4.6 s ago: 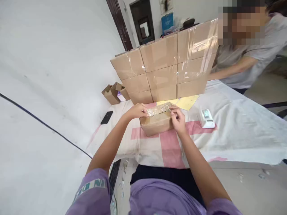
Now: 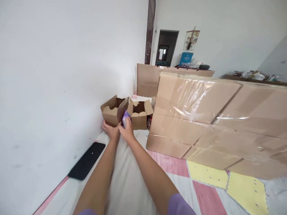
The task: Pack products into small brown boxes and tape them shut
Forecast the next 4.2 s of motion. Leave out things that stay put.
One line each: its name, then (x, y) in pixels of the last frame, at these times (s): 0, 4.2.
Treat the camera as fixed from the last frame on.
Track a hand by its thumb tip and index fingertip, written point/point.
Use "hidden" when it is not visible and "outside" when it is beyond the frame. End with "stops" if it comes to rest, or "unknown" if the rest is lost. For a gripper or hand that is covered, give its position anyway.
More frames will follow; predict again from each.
purple and white product packet: (126, 118) outside
right hand: (121, 125)/(124, 117) outside

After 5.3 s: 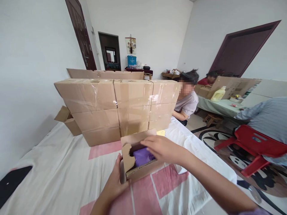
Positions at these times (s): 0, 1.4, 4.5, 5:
small brown cardboard box: (141, 158) (136, 161) (134, 166) (137, 161)
left hand: (130, 178)/(119, 155) (115, 164)/(116, 156) (114, 180)/(116, 163) (125, 176)/(132, 159)
right hand: (149, 151)/(142, 147) (157, 150)/(150, 151) unknown

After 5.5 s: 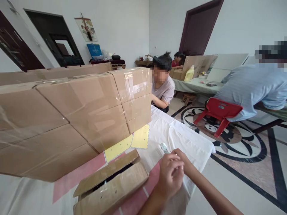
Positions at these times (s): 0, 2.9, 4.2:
left hand: (181, 167)/(184, 163) (176, 162)/(162, 145) (172, 160)/(162, 145)
right hand: (170, 155)/(173, 159) (174, 157)/(171, 160) (170, 158)/(175, 167)

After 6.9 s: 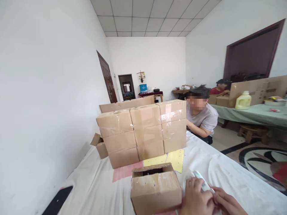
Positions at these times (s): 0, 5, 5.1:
right hand: (212, 193)/(217, 207) outside outside

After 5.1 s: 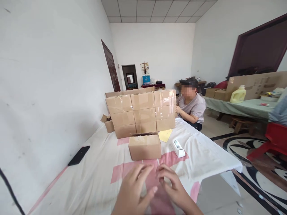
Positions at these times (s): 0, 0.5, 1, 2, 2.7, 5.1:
small brown cardboard box: (145, 147) (145, 147) (145, 144) (145, 146) (145, 145) (178, 122)
left hand: (155, 189)/(155, 173) (150, 182)/(148, 188) (138, 140)/(138, 143) (146, 138)/(146, 138) (148, 139)/(147, 137) unknown
right hand: (161, 178)/(158, 181) (152, 187)/(150, 193) (153, 138)/(150, 134) (153, 139)/(150, 138) (153, 139)/(150, 138) (163, 132)/(169, 121)

